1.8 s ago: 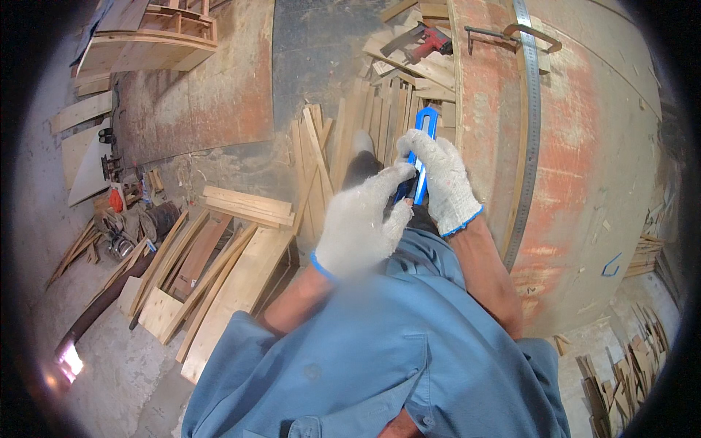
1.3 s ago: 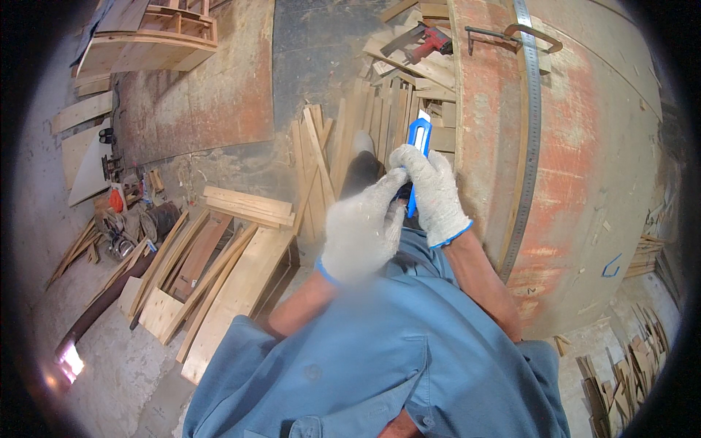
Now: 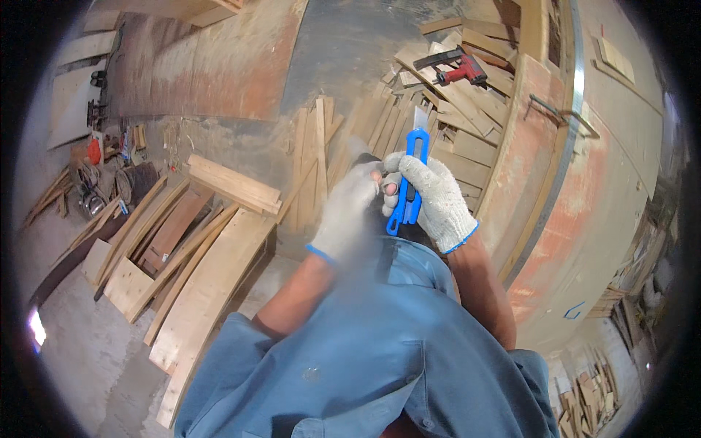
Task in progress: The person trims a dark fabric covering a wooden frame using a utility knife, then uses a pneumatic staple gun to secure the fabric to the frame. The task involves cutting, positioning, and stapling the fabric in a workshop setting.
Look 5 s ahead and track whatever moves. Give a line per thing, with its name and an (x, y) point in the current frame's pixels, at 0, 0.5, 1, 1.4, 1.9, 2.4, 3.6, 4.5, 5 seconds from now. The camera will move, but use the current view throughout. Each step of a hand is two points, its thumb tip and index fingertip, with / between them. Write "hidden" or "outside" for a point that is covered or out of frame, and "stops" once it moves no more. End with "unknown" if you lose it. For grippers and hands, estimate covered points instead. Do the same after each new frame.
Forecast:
blue utility knife: (410, 177) (329, 122) (276, 94) (308, 78) (222, 17) (111, 55) (81, 59) hidden hidden
left hand: (376, 172)/(390, 167) (305, 116)/(318, 109) (283, 126)/(269, 98) (281, 92)/(272, 78) (232, 152)/(238, 151) (143, 112)/(154, 109) (83, 55)/(85, 53) outside unknown
right hand: (402, 158)/(389, 163) (334, 85)/(316, 108) (275, 80)/(283, 106) (291, 61)/(295, 70) (211, 14)/(214, 17) (108, 49)/(112, 56) (78, 57)/(79, 59) unknown

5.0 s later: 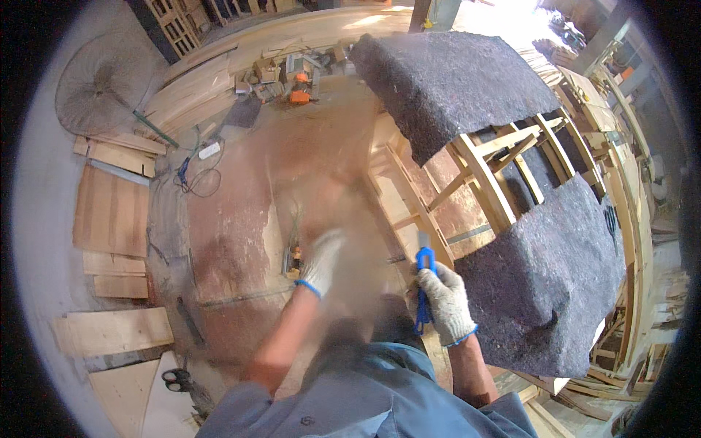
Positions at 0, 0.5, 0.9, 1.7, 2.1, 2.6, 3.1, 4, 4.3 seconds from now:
blue utility knife: (424, 283) (440, 159) (450, 116) (409, 61) (407, 62) (404, 57) (401, 54) (410, 53) (406, 57)
wide dark felt strip: (396, 104) (396, 104) (398, 114) (414, 119) (414, 116) (414, 112) (415, 113) (422, 116) (418, 118)
left hand: (338, 238)/(343, 233) (371, 52)/(363, 40) (376, 49)/(375, 54) (379, 63)/(385, 62) (377, 61)/(380, 60) (376, 59)/(375, 56) (373, 62)/(378, 55) (378, 65)/(379, 59) (384, 61)/(383, 61)
right hand: (421, 272)/(416, 271) (441, 142)/(433, 148) (448, 104)/(444, 111) (405, 60)/(410, 66) (401, 63)/(405, 67) (401, 57)/(408, 59) (400, 55)/(408, 54) (408, 53)/(415, 55) (404, 58)/(412, 58)

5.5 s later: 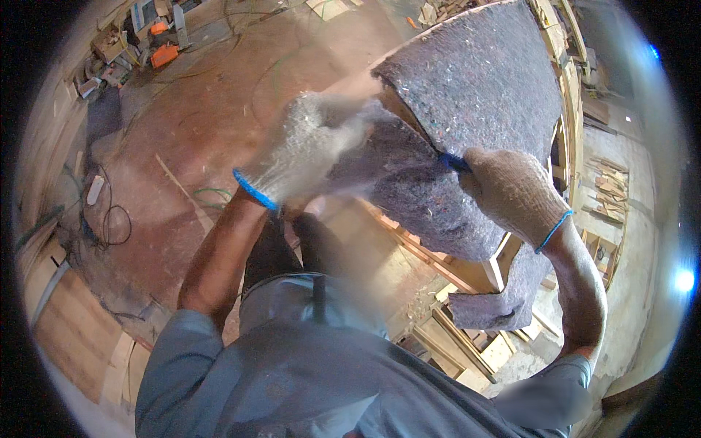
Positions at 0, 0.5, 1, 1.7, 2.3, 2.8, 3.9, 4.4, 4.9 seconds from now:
blue utility knife: (457, 163) (471, 200) (483, 230) (497, 274) (484, 245) (494, 145) (517, 44) (519, 48) (511, 53)
wide dark felt strip: (405, 181) (415, 207) (404, 215) (279, 192) (146, 237) (133, 174) hidden hidden hidden
left hand: (368, 131)/(365, 123) (342, 142)/(338, 117) (308, 139)/(297, 120) (190, 147)/(183, 130) (125, 247)/(122, 249) (197, 126)/(200, 122) (493, 20)/(485, 21) (494, 20)/(487, 21) (509, 11)/(500, 9)
right hand: (468, 175)/(479, 175) (485, 212)/(494, 211) (493, 241)/(503, 240) (503, 279)/(510, 280) (479, 242)/(477, 244) (495, 133)/(478, 133) (517, 35)/(519, 37) (519, 37)/(520, 43) (515, 43)/(514, 47)

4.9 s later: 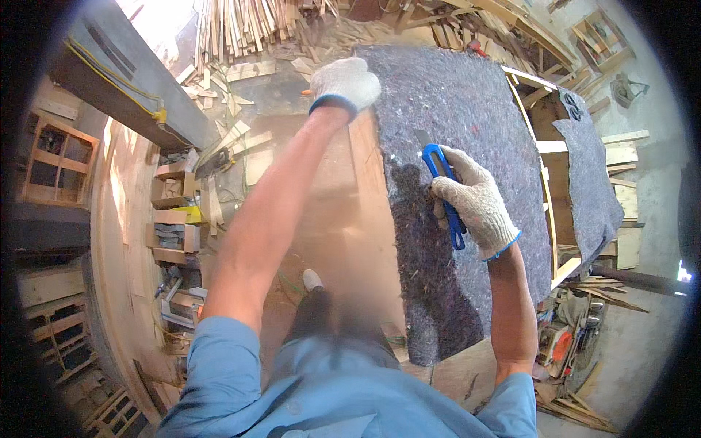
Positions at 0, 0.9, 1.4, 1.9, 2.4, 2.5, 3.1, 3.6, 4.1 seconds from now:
blue utility knife: (444, 192) (458, 219) (437, 197) (421, 183) (409, 170) (406, 167) (408, 166) (410, 182) (432, 277)
narrow dark felt strip: (396, 241) (396, 241) (403, 262) (405, 257) (408, 256) (409, 257) (409, 257) stops
left hand: (370, 80)/(358, 78) (364, 113)/(363, 115) (386, 160)/(385, 169) (386, 160)/(388, 166) (390, 159)/(389, 161) (390, 159)/(390, 162) (389, 159)/(391, 163) (386, 160)/(385, 161) (376, 155)/(375, 158)
right hand: (438, 185)/(434, 160) (455, 211)/(452, 180) (434, 201)/(427, 161) (422, 188)/(413, 156) (406, 174)/(409, 163) (404, 172)/(408, 162) (412, 176)/(409, 161) (420, 193)/(409, 174) (447, 294)/(440, 266)

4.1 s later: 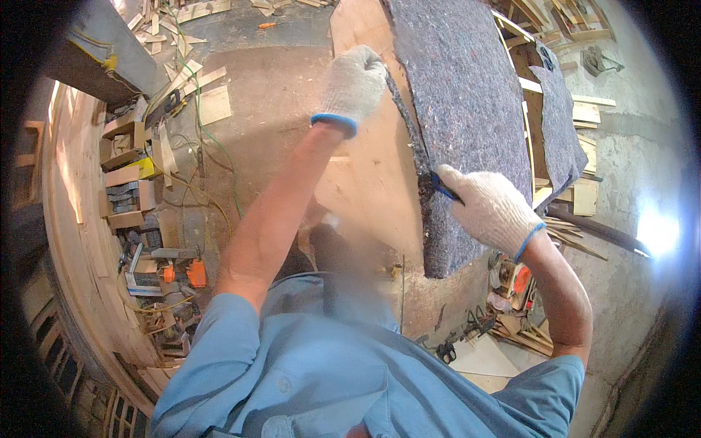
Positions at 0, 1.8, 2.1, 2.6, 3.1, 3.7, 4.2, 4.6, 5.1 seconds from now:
blue utility knife: (444, 184) (450, 264) (445, 308) (433, 305) (423, 297) (462, 295) (517, 262) (541, 238) (586, 187)
large dark felt sheet: (561, 129) (561, 129) (561, 129) (561, 129) (561, 129) (561, 129) (561, 129) (561, 129) (552, 149)
narrow dark felt strip: (421, 170) (427, 218) (384, 190) (204, 209) hidden hidden hidden hidden hidden
left hand: (380, 63)/(377, 67) (403, 140)/(411, 143) (359, 119)/(364, 118) (182, 196)/(175, 194) (337, 94)/(333, 63) (453, 179)/(456, 149) (531, 240)/(526, 234) (521, 212)/(513, 202) (533, 199)/(528, 204)
right hand: (462, 200)/(449, 173) (462, 274)/(450, 249) (457, 317)/(443, 300) (429, 305)/(427, 296) (421, 296)/(418, 288) (456, 287)/(456, 290) (515, 254)/(512, 253) (543, 233)/(539, 229) (582, 183)/(582, 177)

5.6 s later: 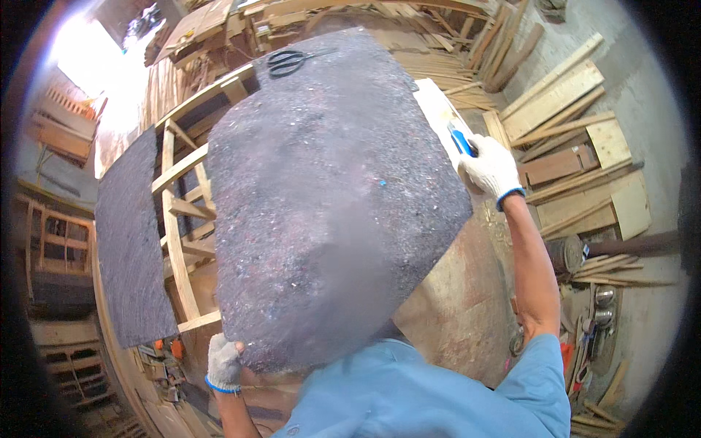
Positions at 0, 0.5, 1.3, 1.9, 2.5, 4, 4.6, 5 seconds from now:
blue utility knife: (463, 145) (459, 154) (450, 173) (450, 173) (450, 173) (450, 173) hidden hidden
black scissors: (292, 61) (292, 61) (303, 56) (446, 102) (456, 131) (509, 174) stops
large dark felt sheet: (334, 219) (317, 191) (285, 199) (317, 210) (297, 216) (294, 210) (316, 229) (301, 234)
left hand: (241, 343)/(248, 339) (242, 323)/(254, 313) (251, 329)/(260, 324) (234, 330)/(245, 318) (238, 329)/(246, 331) (225, 339)/(236, 348) (228, 346)/(220, 347) (169, 233)/(156, 229)
right hand: (467, 153)/(470, 142) (368, 84)/(367, 68) (318, 59)/(323, 53) (454, 114)/(465, 120) (464, 141)/(478, 147) (296, 38)/(305, 34) (298, 48)/(299, 38) (359, 62)/(369, 60)

